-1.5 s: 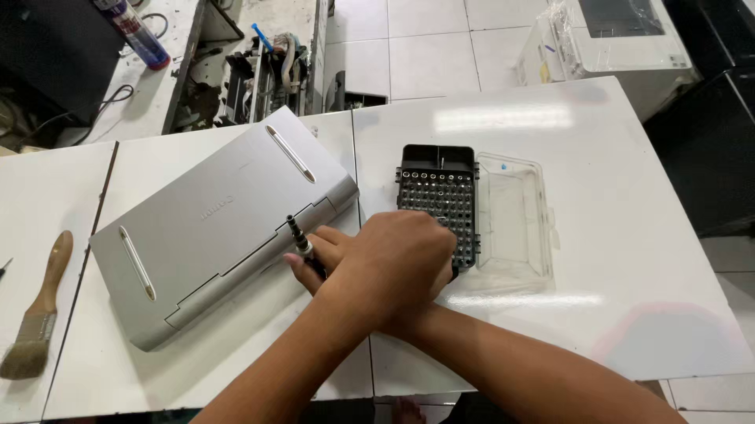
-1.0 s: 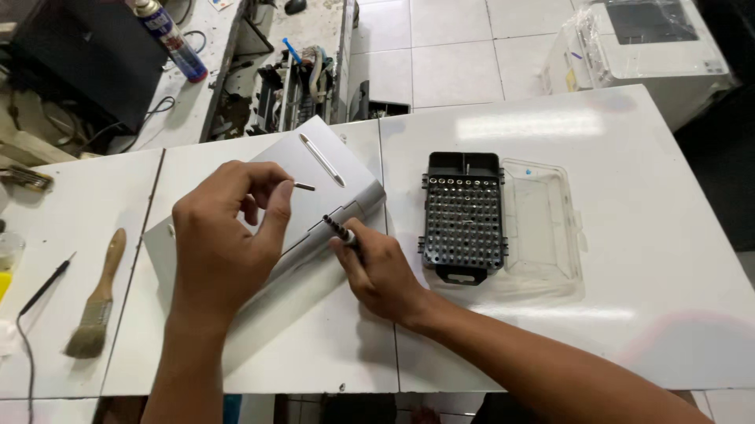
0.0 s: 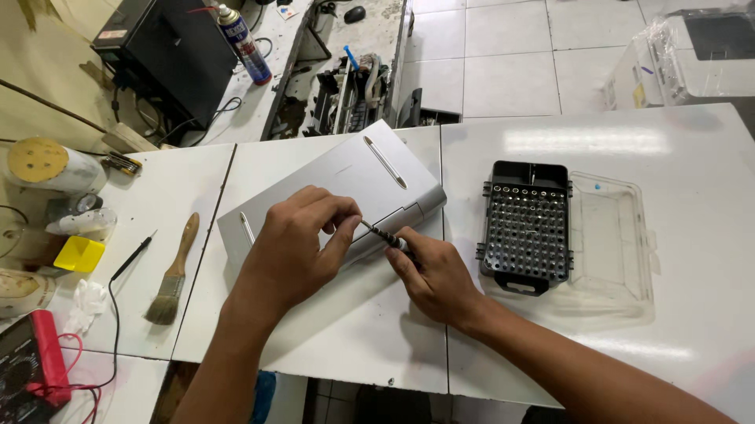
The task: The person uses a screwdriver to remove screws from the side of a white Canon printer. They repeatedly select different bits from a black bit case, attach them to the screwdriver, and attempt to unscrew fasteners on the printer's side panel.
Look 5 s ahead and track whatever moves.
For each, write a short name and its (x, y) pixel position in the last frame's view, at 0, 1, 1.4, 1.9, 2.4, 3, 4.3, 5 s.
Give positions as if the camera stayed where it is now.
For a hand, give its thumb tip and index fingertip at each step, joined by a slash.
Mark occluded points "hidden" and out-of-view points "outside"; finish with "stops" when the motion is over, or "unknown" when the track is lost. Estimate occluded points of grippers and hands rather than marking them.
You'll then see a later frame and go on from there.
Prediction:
black and silver screwdriver: (402, 245) (405, 241) (406, 240) (408, 234) (414, 221) (411, 219) (430, 238) (430, 245)
small metal screwdriver bit: (366, 224) (375, 216) (378, 215) (386, 208) (395, 196) (389, 175) (408, 188) (404, 194)
silver-white Canon printer: (330, 207) (330, 207) (330, 207) (330, 207) (330, 207) (330, 207) (317, 215) (321, 218)
left hand: (359, 217)/(360, 214) (364, 205)/(373, 207) (366, 203)/(374, 205) (376, 196)/(381, 198) (380, 182)/(384, 183) (368, 190)/(367, 168) (360, 260)/(358, 207) (358, 249)/(362, 218)
right hand: (390, 246)/(393, 262) (394, 241)/(396, 259) (396, 239)/(397, 259) (400, 233)/(401, 254) (406, 224)/(409, 242) (401, 224)/(398, 223) (423, 251)/(430, 233) (422, 256)/(427, 237)

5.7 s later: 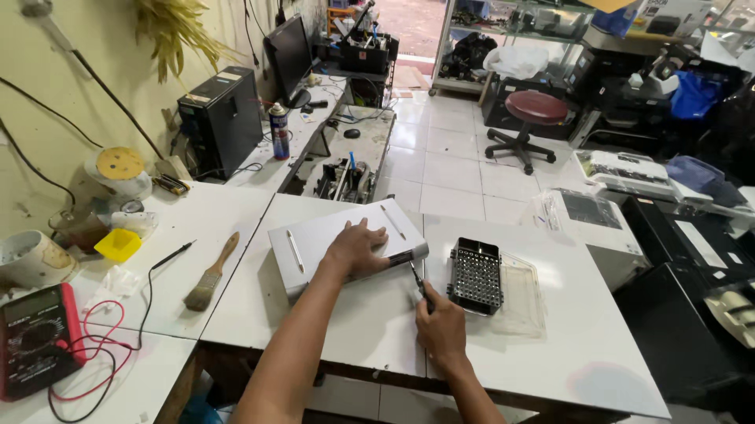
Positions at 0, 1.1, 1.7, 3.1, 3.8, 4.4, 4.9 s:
right hand: (424, 301)/(422, 281) (425, 283)/(420, 273) stops

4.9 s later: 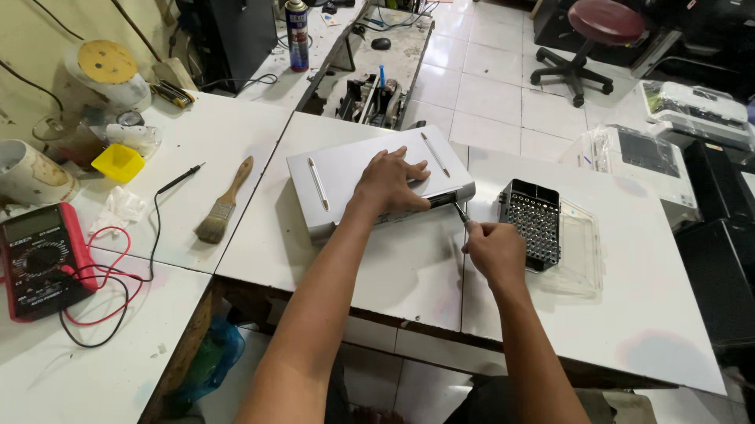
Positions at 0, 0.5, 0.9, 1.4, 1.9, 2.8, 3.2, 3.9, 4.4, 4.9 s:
left hand: (439, 205)/(429, 172) (439, 205)/(428, 173) (438, 206)/(428, 173) (437, 203)/(428, 173) (432, 202)/(441, 131) (429, 203)/(440, 152) stops
right hand: (471, 228)/(467, 235) (473, 223)/(476, 222) (475, 222)/(477, 219) (470, 223)/(474, 220) (468, 232)/(466, 226) (473, 232)/(465, 226) (474, 234)/(467, 225) (470, 223)/(459, 234) (471, 225)/(465, 232) (471, 227)/(472, 221)

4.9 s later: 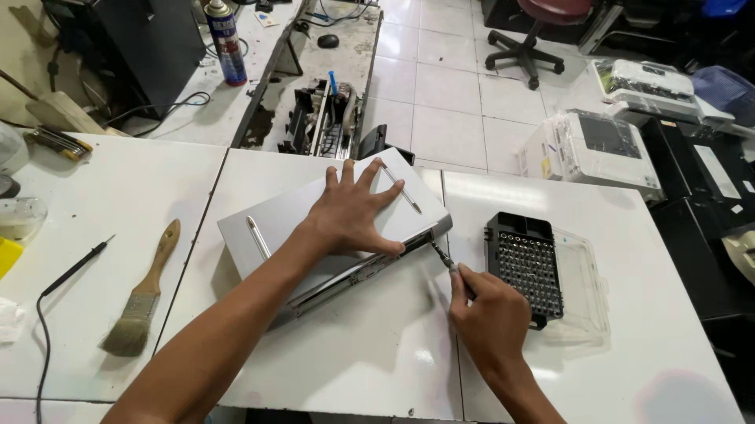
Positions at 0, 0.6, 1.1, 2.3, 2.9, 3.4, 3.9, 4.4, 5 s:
left hand: (403, 253)/(403, 183) (402, 250)/(399, 181) (393, 257)/(401, 186) stops
right hand: (457, 277)/(457, 267) (463, 279)/(455, 263) (457, 301)/(456, 280) (460, 291)/(455, 268) (458, 293)/(455, 274) (450, 289)/(453, 270) (458, 279)/(453, 280) (444, 280)/(455, 268) (445, 279)/(456, 267)

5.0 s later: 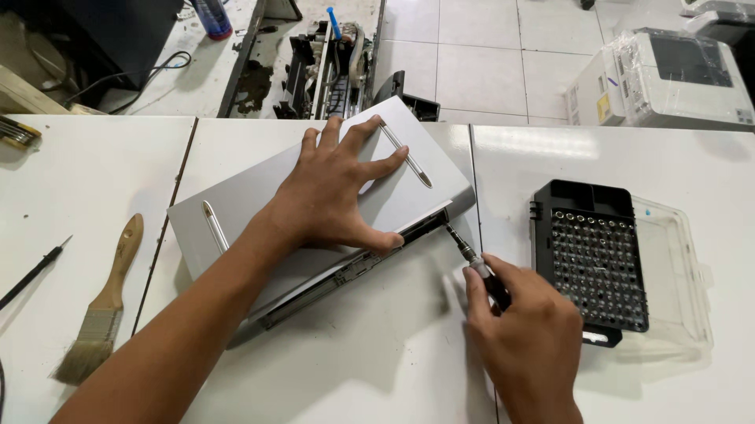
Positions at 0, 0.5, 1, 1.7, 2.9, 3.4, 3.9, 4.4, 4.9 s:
black and silver screwdriver: (480, 267) (477, 267) (476, 263) (472, 258) (520, 325) (524, 326) (513, 326) (512, 322) (515, 319)
small metal screwdriver bit: (449, 228) (447, 225) (447, 224) (447, 226) (503, 274) (578, 218) (573, 213) (572, 218) (566, 221)
left hand: (395, 248)/(408, 154) (397, 250)/(407, 153) (395, 247)/(406, 153) (396, 249)/(406, 152) (499, 279)/(512, 270) (579, 226)/(574, 213) (575, 220)/(571, 212) (561, 222)/(568, 220) (551, 224)/(557, 224)
right hand: (472, 274)/(486, 257) (474, 276)/(484, 256) (478, 268)/(485, 261) (474, 266)/(474, 268) (522, 336)/(511, 350) (529, 336)/(512, 343) (518, 338)/(499, 330) (516, 331)/(496, 330) (526, 334)/(503, 324)

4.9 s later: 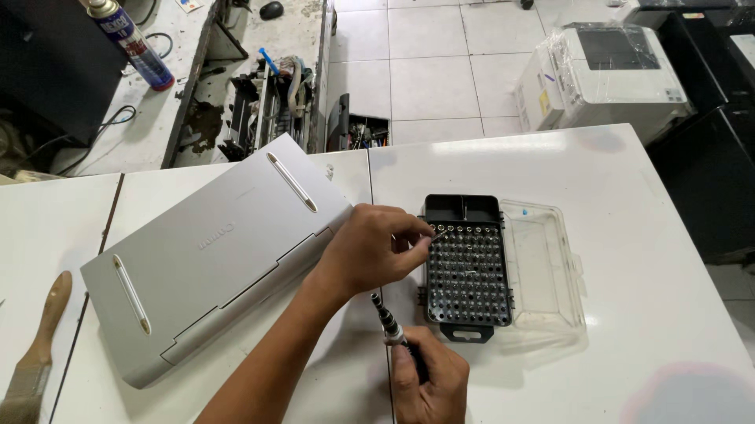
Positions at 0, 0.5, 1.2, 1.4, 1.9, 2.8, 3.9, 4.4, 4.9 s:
black and silver screwdriver: (394, 334) (397, 332) (399, 335) (402, 333) (490, 288) (493, 233) (495, 233) (490, 236) (509, 248)
left hand: (426, 240)/(432, 239) (411, 236)/(404, 249) (433, 242)/(430, 221) (427, 237)/(431, 238) (426, 236)/(428, 232) (423, 242)/(428, 237) (424, 243)/(429, 240) (426, 241)/(428, 238) (421, 240)/(433, 243)
right hand: (400, 348)/(387, 340) (403, 348)/(389, 341) (400, 345)/(391, 343) (405, 345)/(394, 344) (485, 310)/(488, 281) (525, 242)/(496, 241) (530, 224)/(490, 234) (524, 225)/(483, 238) (546, 251)/(510, 248)

